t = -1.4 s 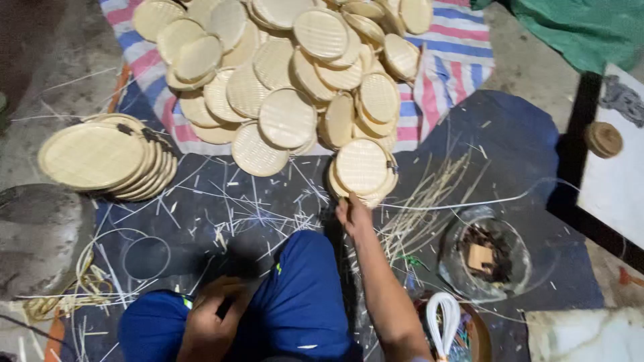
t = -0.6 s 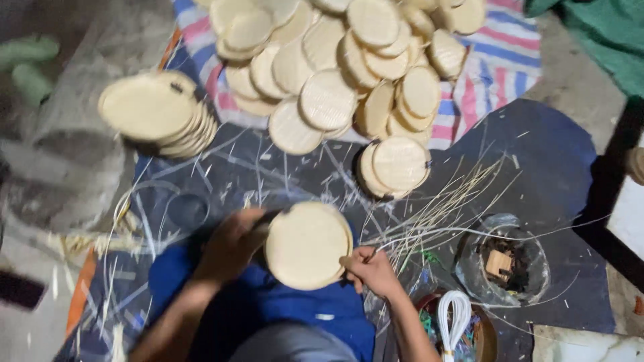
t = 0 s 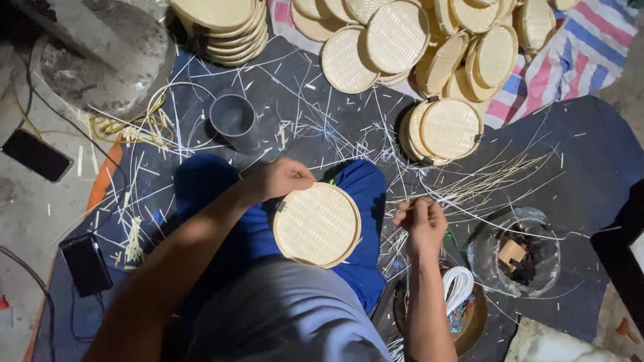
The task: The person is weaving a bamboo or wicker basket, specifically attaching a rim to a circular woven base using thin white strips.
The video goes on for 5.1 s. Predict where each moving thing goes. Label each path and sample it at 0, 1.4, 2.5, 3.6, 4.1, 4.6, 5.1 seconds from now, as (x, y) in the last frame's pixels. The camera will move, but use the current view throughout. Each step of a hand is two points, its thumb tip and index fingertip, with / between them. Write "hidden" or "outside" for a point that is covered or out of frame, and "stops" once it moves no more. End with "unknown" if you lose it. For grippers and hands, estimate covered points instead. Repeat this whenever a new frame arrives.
round woven bamboo tray: (317, 224) (322, 230) (318, 229) (315, 218) (323, 190) (309, 151) (351, 225)
thin white binding strip: (473, 215) (431, 218) (416, 199) (323, 164) (364, 198) (411, 237) (434, 233)
left hand: (311, 185)/(314, 186) (327, 190)/(328, 189) (325, 191)/(327, 192) (322, 181)/(327, 178) (312, 148)/(313, 141) (289, 111)/(290, 101) (358, 215)/(371, 201)
right hand: (417, 199)/(410, 200) (347, 152)/(348, 162) (337, 156)/(337, 161) (325, 200)/(333, 189) unknown

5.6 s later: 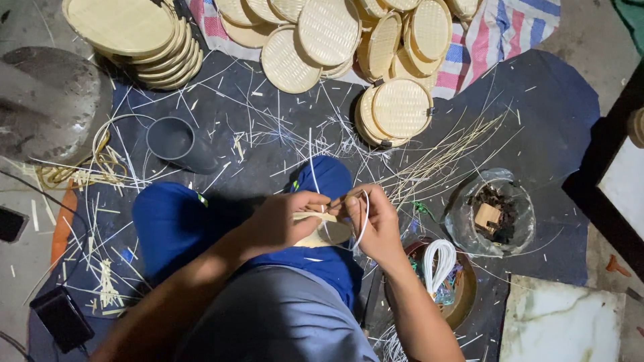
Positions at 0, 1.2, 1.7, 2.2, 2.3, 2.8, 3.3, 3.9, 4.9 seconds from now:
round woven bamboo tray: (317, 229) (312, 214) (311, 210) (260, 160) (272, 170) (275, 212) (298, 245) (297, 243) (303, 233)
thin white binding strip: (364, 216) (314, 191) (319, 194) (312, 198) (318, 203) (286, 253) (304, 210) (297, 204) (294, 212)
left hand: (319, 221)/(325, 203) (310, 200)/(315, 186) (305, 190)/(305, 173) (231, 133)/(222, 113) (249, 141)/(245, 122) (265, 176)/(271, 165) (310, 223)/(308, 213) (291, 220)/(297, 209) (293, 215)/(295, 203)
right hand: (349, 199)/(348, 197) (312, 208)/(316, 206) (316, 211)/(315, 229) (410, 310)/(416, 303) (390, 271)/(399, 264) (309, 277)/(312, 273) (327, 214)/(324, 208) (309, 215)/(305, 208) (299, 212)/(296, 209)

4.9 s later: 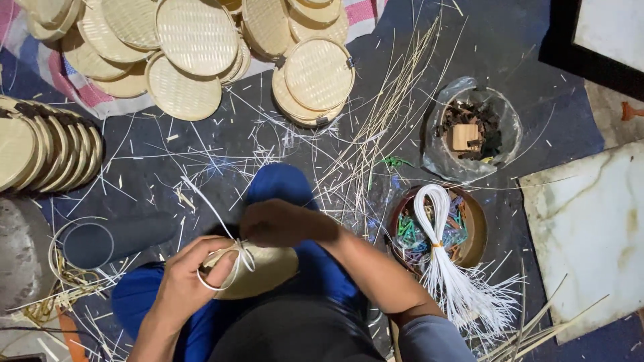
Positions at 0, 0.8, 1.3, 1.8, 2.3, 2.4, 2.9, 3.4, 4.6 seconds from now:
round woven bamboo tray: (252, 269) (224, 291) (221, 277) (222, 322) (214, 322) (218, 336) outside outside outside
thin white binding strip: (238, 248) (190, 259) (178, 252) (192, 272) (182, 280) (180, 286) (135, 361) outside outside
thin pale bamboo strip: hidden (314, 187) (396, 203) (341, 166) (259, 184) (239, 207) (194, 310) (165, 344) (182, 332)
left hand: (233, 258)/(230, 244) (194, 273)/(192, 264) (178, 261)/(177, 253) (201, 283)/(205, 275) (186, 279)/(191, 275) (184, 285)/(189, 279) outside/(145, 356) outside outside
right hand: (249, 242)/(246, 239) (357, 156)/(358, 162) (336, 222)/(335, 222) (250, 226)/(250, 224) (231, 262)/(214, 254) (238, 258)/(204, 251) (216, 305)/(186, 308) (205, 297)/(159, 314) (174, 332)/(137, 350)

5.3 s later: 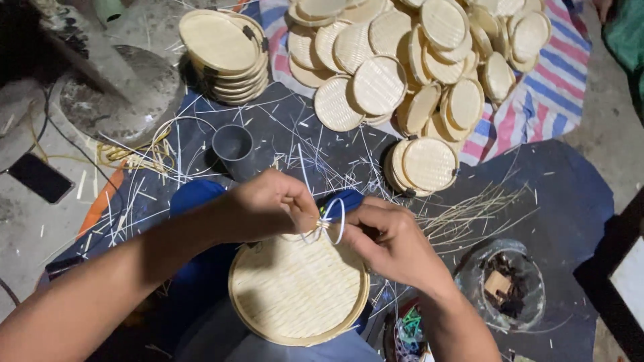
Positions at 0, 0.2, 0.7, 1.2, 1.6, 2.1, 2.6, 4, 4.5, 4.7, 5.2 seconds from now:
round woven bamboo tray: (299, 285) (300, 283) (297, 284) (301, 227) (298, 251) (301, 250) (301, 252) (305, 259) stops
thin white binding strip: (324, 220) (325, 221) (322, 222) (304, 190) (309, 218) (311, 218) (306, 223) (314, 228) stops
thin pale bamboo strip: (433, 238) (432, 237) (428, 251) (383, 180) (396, 207) (391, 209) (391, 222) (394, 248) (391, 240) (391, 238) (394, 228)
left hand: (310, 229)/(310, 228) (311, 234)/(311, 226) (312, 233)/(308, 228) (303, 193)/(302, 189) (301, 220)/(301, 221) (305, 223)/(304, 223) (308, 224)/(304, 225) (309, 232)/(307, 230) (306, 233)/(304, 229) (309, 227)/(308, 224) (308, 231)/(309, 227)
right hand: (344, 232)/(343, 228) (340, 234)/(344, 232) (333, 228)/(333, 227) (330, 217)/(326, 211) (314, 224)/(305, 224) (315, 228)/(309, 229) (322, 230)/(318, 230) (324, 235)/(321, 233) (325, 234)/(326, 229) (323, 237)/(315, 237) (319, 236)/(316, 238)

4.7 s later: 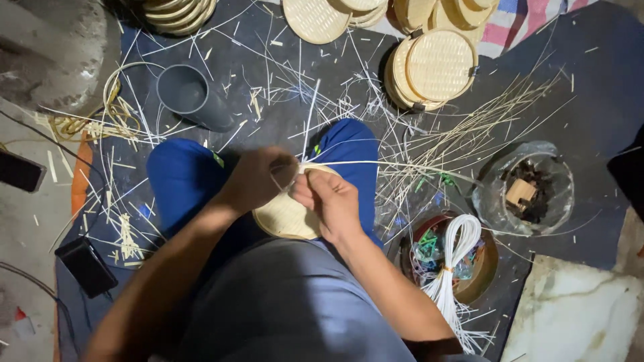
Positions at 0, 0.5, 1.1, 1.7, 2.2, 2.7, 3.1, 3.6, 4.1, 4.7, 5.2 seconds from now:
thin white binding strip: (301, 164) (301, 165) (300, 167) (300, 167) (292, 153) (304, 169) stops
thin pale bamboo strip: (397, 164) (401, 150) (400, 153) (400, 134) (391, 121) (407, 164) (405, 209) (391, 223) (398, 206) (400, 174) (392, 171)
right hand: (314, 174)/(304, 176) (310, 172)/(307, 176) (308, 175)/(304, 178) (309, 173)/(306, 177) (313, 178)/(308, 177) (326, 169)/(330, 165) (319, 171)/(316, 160) (317, 171)/(317, 171) (314, 173)/(318, 174) (304, 196)/(307, 186) (325, 189)/(321, 181)

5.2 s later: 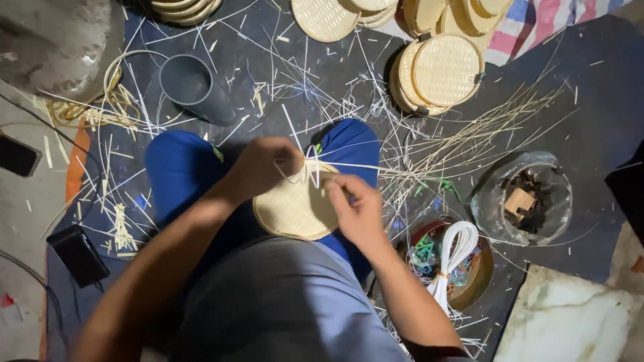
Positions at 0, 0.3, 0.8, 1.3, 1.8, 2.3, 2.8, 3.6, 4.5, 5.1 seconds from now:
round woven bamboo tray: (297, 201) (300, 202) (304, 200) (304, 201) (312, 201) (312, 201) (311, 201) (302, 203) stops
thin white binding strip: (309, 164) (311, 165) (313, 164) (313, 162) (327, 170) (327, 173) (322, 168) (317, 164) (333, 166) (325, 176)
thin pale bamboo strip: (397, 170) (399, 168) (404, 141) (406, 134) (437, 159) (417, 213) (395, 229) (383, 231) hidden hidden
left hand: (299, 165)/(297, 165) (305, 170)/(304, 173) (307, 172)/(309, 166) (307, 170)/(305, 169) (318, 172)/(316, 170) (317, 177)/(318, 171) (314, 170)/(312, 167) (313, 165)/(311, 162) (317, 171)/(313, 168) (314, 165)/(312, 160)
right hand: (329, 186)/(325, 177) (321, 170)/(311, 173) (320, 170)/(314, 172) (321, 171)/(317, 175) (347, 165)/(349, 152) (339, 179)/(340, 169) (329, 173)/(333, 175) (319, 188)/(318, 181) (326, 177)/(325, 170) (324, 170)/(327, 166)

